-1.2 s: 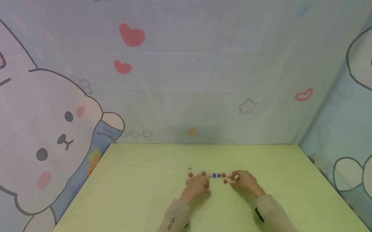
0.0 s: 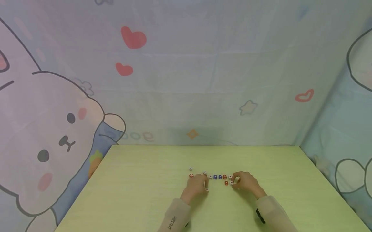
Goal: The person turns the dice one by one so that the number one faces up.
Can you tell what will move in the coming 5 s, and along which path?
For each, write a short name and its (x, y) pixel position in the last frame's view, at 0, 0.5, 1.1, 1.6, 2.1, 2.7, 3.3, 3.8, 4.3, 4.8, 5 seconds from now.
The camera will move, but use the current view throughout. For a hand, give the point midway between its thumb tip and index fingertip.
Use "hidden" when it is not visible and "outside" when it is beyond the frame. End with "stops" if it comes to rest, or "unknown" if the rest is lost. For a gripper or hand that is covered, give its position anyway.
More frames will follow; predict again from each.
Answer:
white die: (207, 189) (210, 187) (221, 183) stops
left hand: (204, 185) (207, 183) (216, 178) (217, 177) (208, 167) (203, 167) (199, 166) stops

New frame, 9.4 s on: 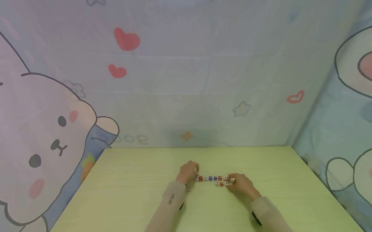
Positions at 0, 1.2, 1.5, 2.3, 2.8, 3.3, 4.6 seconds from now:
white die: (198, 173) (212, 182) stops
left hand: (196, 169) (210, 178) (209, 179) (196, 172) (192, 173) stops

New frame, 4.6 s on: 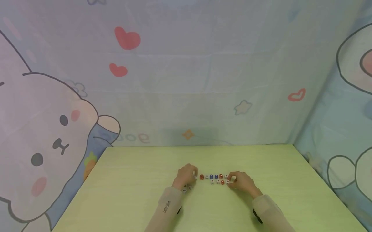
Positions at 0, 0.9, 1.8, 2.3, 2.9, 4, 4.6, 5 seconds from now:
white die: (196, 177) (196, 177) (206, 181) stops
left hand: (194, 174) (194, 174) (204, 177) (204, 178) (203, 176) (186, 176) (187, 179) (187, 179)

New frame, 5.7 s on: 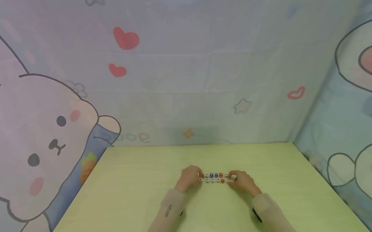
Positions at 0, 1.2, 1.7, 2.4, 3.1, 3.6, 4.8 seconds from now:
left hand: (199, 175) (190, 181) stops

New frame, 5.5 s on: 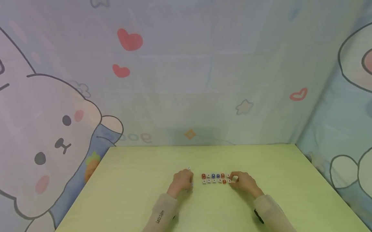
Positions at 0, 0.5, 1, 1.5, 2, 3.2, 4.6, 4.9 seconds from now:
white die: (192, 186) (192, 186) (194, 184) (199, 181) stops
left hand: (188, 181) (189, 183) (192, 180) (196, 178) (195, 176) (188, 173) (185, 174) (185, 175)

